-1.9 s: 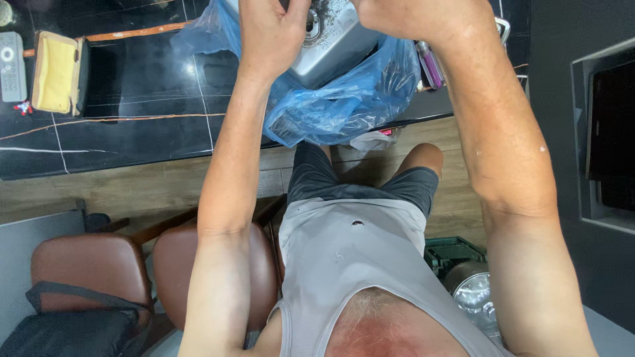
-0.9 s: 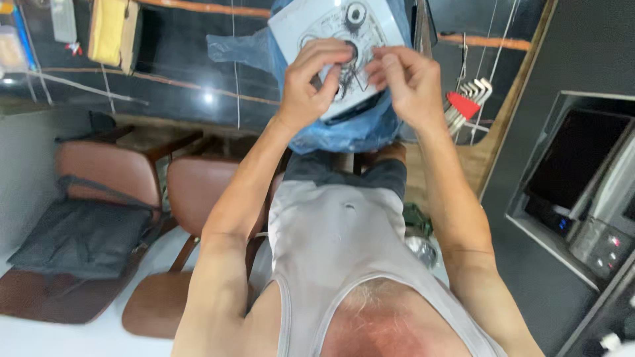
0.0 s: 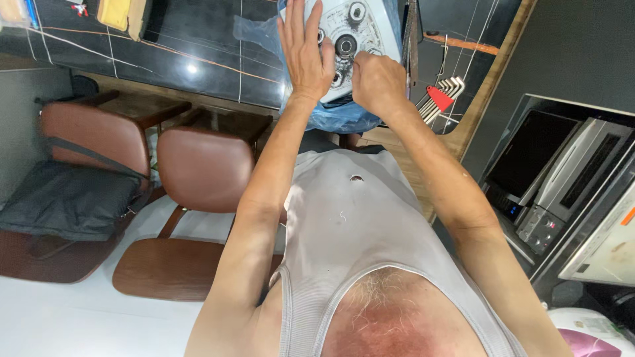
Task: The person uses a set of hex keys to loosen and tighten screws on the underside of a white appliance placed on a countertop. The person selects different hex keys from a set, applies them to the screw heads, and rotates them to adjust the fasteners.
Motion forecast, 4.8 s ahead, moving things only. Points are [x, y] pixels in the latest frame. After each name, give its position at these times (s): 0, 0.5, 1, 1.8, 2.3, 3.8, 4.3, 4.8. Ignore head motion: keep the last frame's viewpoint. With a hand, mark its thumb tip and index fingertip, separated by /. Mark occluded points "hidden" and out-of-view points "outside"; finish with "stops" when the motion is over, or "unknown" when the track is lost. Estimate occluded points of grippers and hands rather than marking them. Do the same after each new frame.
left hand: [327, 40]/[319, 3] [328, 42]/[314, 6] [333, 50]/[321, 17] [349, 64]/[339, 32] [347, 62]/[337, 28] [340, 48]/[334, 34] stops

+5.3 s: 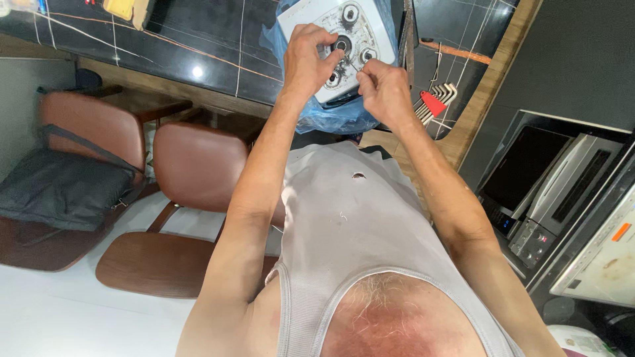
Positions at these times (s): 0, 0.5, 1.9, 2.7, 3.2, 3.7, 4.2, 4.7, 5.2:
right hand: [360, 75]/[362, 81] [362, 81]/[362, 76] [351, 76]/[356, 84] [357, 77]/[357, 84] [355, 73]/[360, 77] [355, 73]/[358, 65] [363, 73]/[359, 72] stops

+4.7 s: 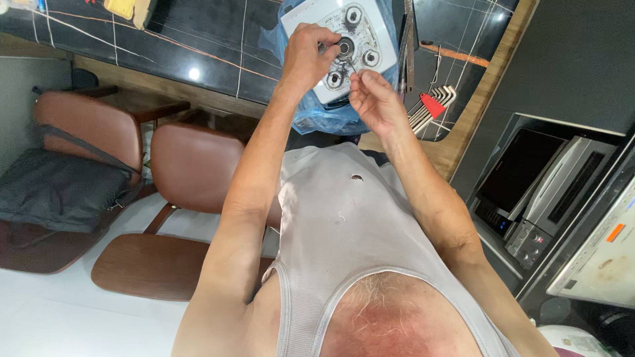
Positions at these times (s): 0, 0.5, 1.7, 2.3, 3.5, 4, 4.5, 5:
small dark hex key: [352, 66] [353, 67] [354, 65] [411, 92] hidden hidden hidden hidden
purple-handled screwdriver: [403, 79] [403, 79] [403, 79] [403, 79] [410, 83] [417, 79] [373, 69] [373, 62]
left hand: [337, 49]/[338, 39] [338, 50]/[337, 42] [337, 55]/[337, 37] stops
right hand: [367, 75]/[361, 72] [366, 70]/[360, 71] [361, 72]/[362, 63] [422, 85]/[425, 83] [400, 103]/[404, 96] [404, 99]/[406, 94] [378, 94]/[380, 74] [375, 88]/[376, 68]

